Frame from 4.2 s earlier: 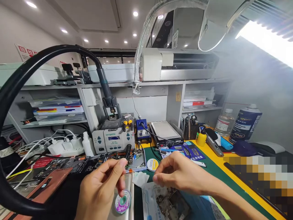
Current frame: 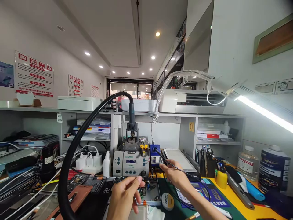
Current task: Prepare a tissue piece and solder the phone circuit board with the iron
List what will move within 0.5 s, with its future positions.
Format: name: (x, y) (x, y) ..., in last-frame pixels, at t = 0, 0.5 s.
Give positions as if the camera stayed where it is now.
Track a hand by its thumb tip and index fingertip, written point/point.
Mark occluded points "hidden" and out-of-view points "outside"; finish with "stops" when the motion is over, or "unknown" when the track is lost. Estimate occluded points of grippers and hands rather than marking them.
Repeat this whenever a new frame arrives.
soldering iron with dark handle: (160, 155) (164, 149)
right hand: (160, 165)/(160, 163) (166, 150)/(167, 147)

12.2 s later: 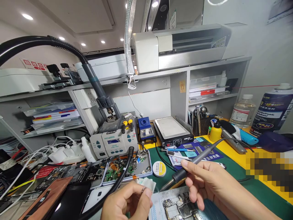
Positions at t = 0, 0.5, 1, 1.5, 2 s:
soldering iron with dark handle: (187, 170) (186, 170) (190, 165) (192, 160) (194, 164)
right hand: (179, 159)/(188, 184) (179, 158)/(187, 183) (183, 155)/(189, 172) (188, 152)/(188, 162) (190, 156)/(184, 156)

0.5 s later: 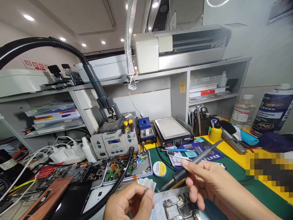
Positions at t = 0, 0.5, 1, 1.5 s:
soldering iron with dark handle: (187, 170) (191, 166) (192, 161) (194, 165)
right hand: (179, 158)/(188, 184) (183, 155)/(189, 172) (188, 153)/(188, 162) (190, 156)/(185, 157)

